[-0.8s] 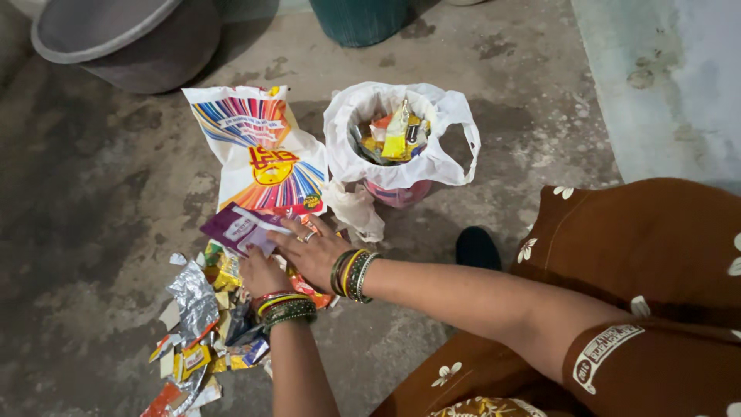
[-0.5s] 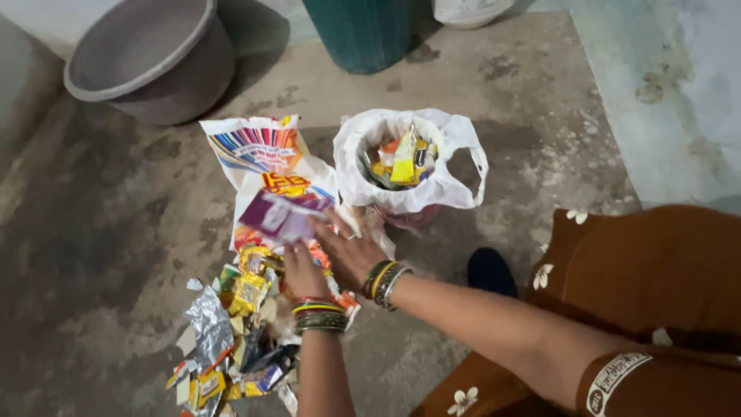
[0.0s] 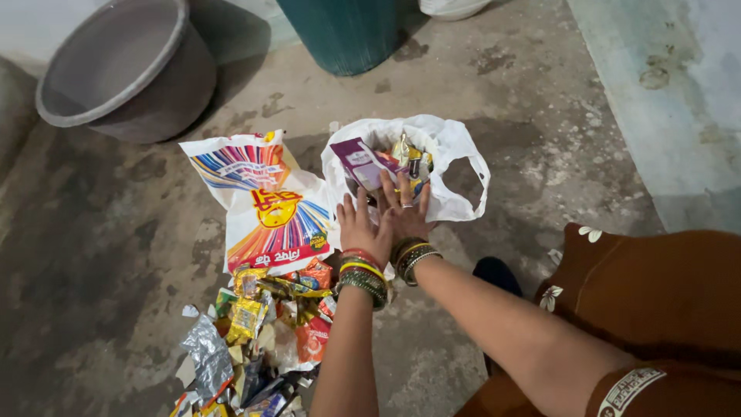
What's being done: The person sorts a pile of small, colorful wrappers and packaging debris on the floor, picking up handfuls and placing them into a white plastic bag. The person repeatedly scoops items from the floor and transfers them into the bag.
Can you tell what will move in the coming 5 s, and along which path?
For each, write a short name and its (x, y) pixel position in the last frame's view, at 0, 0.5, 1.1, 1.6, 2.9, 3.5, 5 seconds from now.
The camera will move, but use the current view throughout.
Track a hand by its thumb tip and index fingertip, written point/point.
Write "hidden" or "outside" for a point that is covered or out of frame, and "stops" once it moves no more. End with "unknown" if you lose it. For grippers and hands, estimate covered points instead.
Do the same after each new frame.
purple packet with a handful of wrappers: (366, 163) (373, 154) (370, 146) (373, 166) (395, 165) stops
pile of colorful wrappers: (255, 342) (255, 342) (255, 342) (255, 342) (255, 342) (259, 318) (278, 323)
left hand: (390, 215)/(359, 189) (410, 204)/(368, 164) (406, 176)/(357, 138) (385, 169)/(357, 153) (353, 235)/(312, 216) (333, 315)/(293, 314) (242, 348)/(220, 364)
right hand: (381, 213)/(382, 188) (372, 210)/(377, 177) (365, 187)/(369, 166) (377, 186)/(379, 172) (320, 231)/(318, 210) (320, 324)/(310, 299) (262, 360)/(260, 357)

